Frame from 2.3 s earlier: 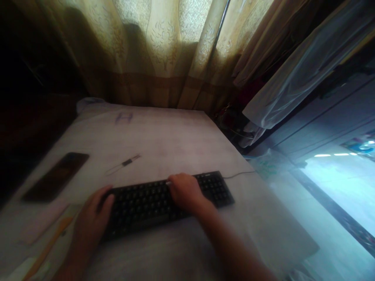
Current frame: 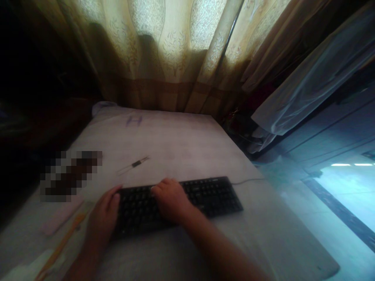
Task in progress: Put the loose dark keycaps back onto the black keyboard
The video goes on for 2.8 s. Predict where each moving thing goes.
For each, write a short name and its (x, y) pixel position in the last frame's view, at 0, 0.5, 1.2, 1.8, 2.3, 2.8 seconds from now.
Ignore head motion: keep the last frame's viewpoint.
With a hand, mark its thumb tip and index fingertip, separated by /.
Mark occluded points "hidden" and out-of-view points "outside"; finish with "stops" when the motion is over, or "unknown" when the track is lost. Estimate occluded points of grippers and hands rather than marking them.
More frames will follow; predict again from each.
crumpled white tissue: (153, 190) (189, 192) (179, 205) (182, 206) (193, 194) (201, 198)
smartphone: (72, 176) (72, 176) (72, 176) (75, 167) (86, 174) (111, 175)
left hand: (117, 194)/(120, 188) (157, 208)/(157, 194) (125, 184)/(124, 177) (77, 173)/(68, 169) (73, 175)/(95, 169) (99, 176)/(124, 171)
right hand: (157, 198)/(153, 198) (190, 187)/(187, 183) (178, 203)/(173, 201) (180, 205)/(177, 201) (194, 190)/(193, 181) (111, 218)/(109, 192)

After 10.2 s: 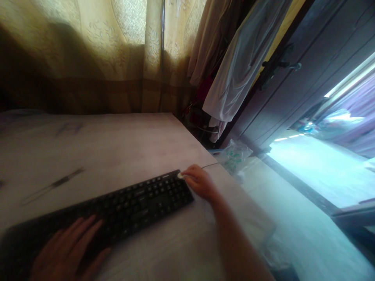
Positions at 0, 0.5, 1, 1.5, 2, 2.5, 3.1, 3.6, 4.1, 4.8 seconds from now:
crumpled white tissue: (181, 176) (179, 179) (171, 172) (168, 171) (183, 168) (176, 173) (165, 176) (157, 180) (167, 177) (166, 182)
right hand: (186, 179)/(179, 177) (185, 184)/(178, 180) (172, 178)/(164, 177) (171, 177)/(163, 174) (183, 173)/(175, 171) (178, 177)/(171, 177) (169, 180)/(161, 179) (158, 185)/(154, 185) (169, 180)/(163, 181) (168, 185)/(164, 184)

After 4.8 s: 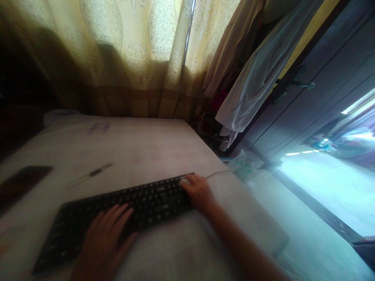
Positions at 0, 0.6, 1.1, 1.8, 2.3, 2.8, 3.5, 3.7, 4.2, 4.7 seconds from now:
black keyboard: (137, 210) (137, 210) (140, 210) (149, 215) (156, 216) stops
crumpled white tissue: (183, 182) (184, 184) (195, 176) (148, 194) (91, 216) (85, 223) (88, 216) (82, 215) (79, 224) (78, 233)
left hand: (135, 233)/(131, 210) (134, 234)/(132, 210) (78, 221)/(74, 202) (49, 228)/(65, 218) (80, 207)/(88, 201) (85, 212)/(90, 203) stops
right hand: (185, 185)/(181, 183) (187, 189)/(181, 188) (198, 179)/(191, 175) (196, 177)/(193, 175) (102, 216)/(93, 215) (89, 225)/(81, 228) (92, 219)/(84, 221) (87, 219)/(81, 220) (80, 232)/(75, 234) (80, 239)/(75, 241)

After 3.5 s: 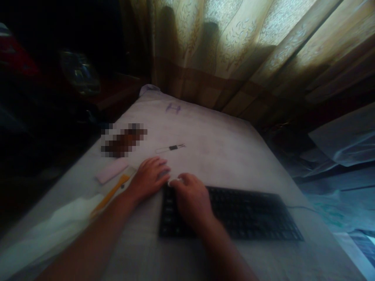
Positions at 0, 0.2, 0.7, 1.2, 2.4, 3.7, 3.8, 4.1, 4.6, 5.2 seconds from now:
crumpled white tissue: (173, 181) (170, 178) (169, 185) (169, 191) (178, 186) (179, 185) (180, 186) (186, 189) (188, 188) (208, 187)
right hand: (177, 185)/(170, 183) (174, 184)/(168, 181) (170, 191)/(165, 190) (171, 197)/(166, 196) (181, 192)/(174, 190) (183, 190)/(174, 188) (184, 192)/(175, 190) (191, 195)/(181, 191) (191, 195)/(182, 190) (215, 192)/(204, 186)

